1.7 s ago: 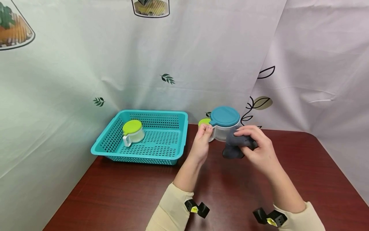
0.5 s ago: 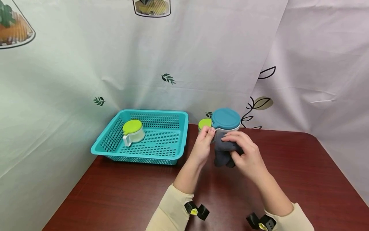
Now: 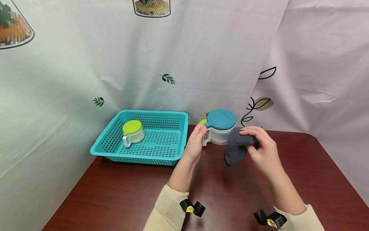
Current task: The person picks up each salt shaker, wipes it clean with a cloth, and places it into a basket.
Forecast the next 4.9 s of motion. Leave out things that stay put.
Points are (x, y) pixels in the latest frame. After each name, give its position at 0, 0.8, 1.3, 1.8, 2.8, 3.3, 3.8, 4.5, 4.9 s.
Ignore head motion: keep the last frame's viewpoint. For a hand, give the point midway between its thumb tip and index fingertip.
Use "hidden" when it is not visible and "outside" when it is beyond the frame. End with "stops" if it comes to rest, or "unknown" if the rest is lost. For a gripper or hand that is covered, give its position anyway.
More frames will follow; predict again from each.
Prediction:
blue-lidded salt shaker: (221, 126) (229, 136) (233, 144) (236, 147) (232, 143) stops
dark gray cloth: (238, 146) (250, 136) (250, 124) (242, 121) (239, 121) (237, 120) (236, 123) stops
left hand: (203, 131) (206, 135) (209, 137) stops
right hand: (243, 138) (255, 129) (263, 126) (259, 130) (251, 136) (251, 131) (248, 134) stops

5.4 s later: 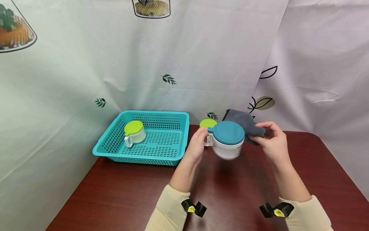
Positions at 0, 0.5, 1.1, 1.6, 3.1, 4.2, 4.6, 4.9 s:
blue-lidded salt shaker: (228, 140) (224, 137) (222, 138) (220, 132) (217, 135) (220, 137) (215, 132) (220, 135)
dark gray cloth: (244, 124) (245, 124) (246, 133) (243, 129) (238, 120) (236, 119) (238, 123) (231, 120)
left hand: (207, 134) (204, 133) (201, 138) (202, 134) (199, 132) (204, 133) (201, 133) (205, 134)
right hand: (253, 132) (253, 134) (247, 143) (246, 139) (258, 123) (256, 125) (254, 131) (243, 130)

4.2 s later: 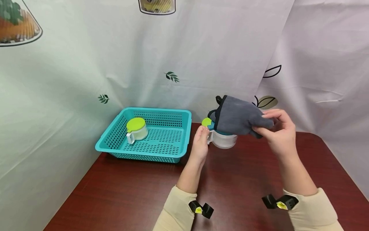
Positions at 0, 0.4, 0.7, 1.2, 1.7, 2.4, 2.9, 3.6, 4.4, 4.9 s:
blue-lidded salt shaker: (223, 135) (218, 131) (223, 134) (222, 133) (216, 130) (221, 135) (218, 128) (211, 118) (182, 95) (169, 99)
dark gray cloth: (240, 117) (242, 121) (235, 118) (235, 118) (237, 123) (234, 120) (248, 122) (271, 117) (277, 119) (277, 120)
left hand: (207, 131) (204, 131) (208, 132) (207, 132) (203, 131) (207, 131) (203, 129) (194, 122) (163, 97) (150, 98)
right hand: (260, 123) (258, 129) (247, 128) (247, 130) (245, 134) (246, 133) (262, 134) (288, 126) (296, 125) (295, 125)

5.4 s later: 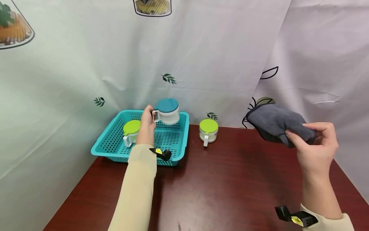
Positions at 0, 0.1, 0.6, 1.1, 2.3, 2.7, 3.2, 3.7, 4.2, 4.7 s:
blue-lidded salt shaker: (168, 112) (169, 114) (170, 125) (170, 129) (171, 132) stops
dark gray cloth: (279, 124) (279, 124) (279, 124) (280, 124) (283, 125) (284, 125) (289, 125) (280, 125) (276, 125) (274, 127)
left hand: (148, 111) (149, 113) (152, 121) (155, 123) (153, 130) (154, 130) (159, 113) (201, 112) (204, 134) (206, 139)
right hand: (297, 129) (297, 128) (298, 128) (300, 128) (303, 128) (304, 129) (309, 129) (301, 128) (295, 128) (293, 129)

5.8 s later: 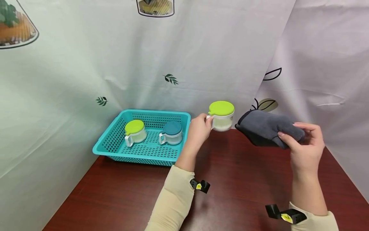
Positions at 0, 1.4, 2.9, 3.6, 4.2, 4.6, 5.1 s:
green-lidded salt shaker: (221, 116) (232, 117) (233, 118) (228, 120) (227, 119) (229, 123) (224, 122)
dark gray cloth: (268, 128) (236, 136) (237, 135) (246, 133) (236, 135) (252, 131) (272, 125)
left hand: (209, 119) (220, 124) (220, 126) (214, 124) (215, 125) (213, 125) (207, 123)
right hand: (287, 130) (239, 133) (242, 135) (258, 126) (246, 132) (266, 126) (289, 121)

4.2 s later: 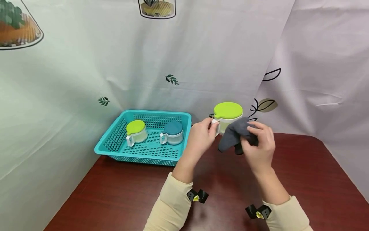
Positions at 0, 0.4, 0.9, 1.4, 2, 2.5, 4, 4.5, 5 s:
green-lidded salt shaker: (228, 118) (230, 123) (225, 122) (231, 123) (230, 122) (229, 122) (236, 137) (239, 140) (226, 129)
dark gray cloth: (236, 135) (253, 130) (271, 125) (259, 120) (255, 118) (255, 120) (245, 115) (240, 116) (255, 124)
left hand: (215, 124) (213, 125) (208, 123) (214, 125) (214, 125) (213, 124) (216, 128) (218, 130) (207, 123)
right hand: (246, 131) (266, 125) (288, 120) (264, 125) (259, 128) (262, 131) (260, 125) (255, 124) (270, 130)

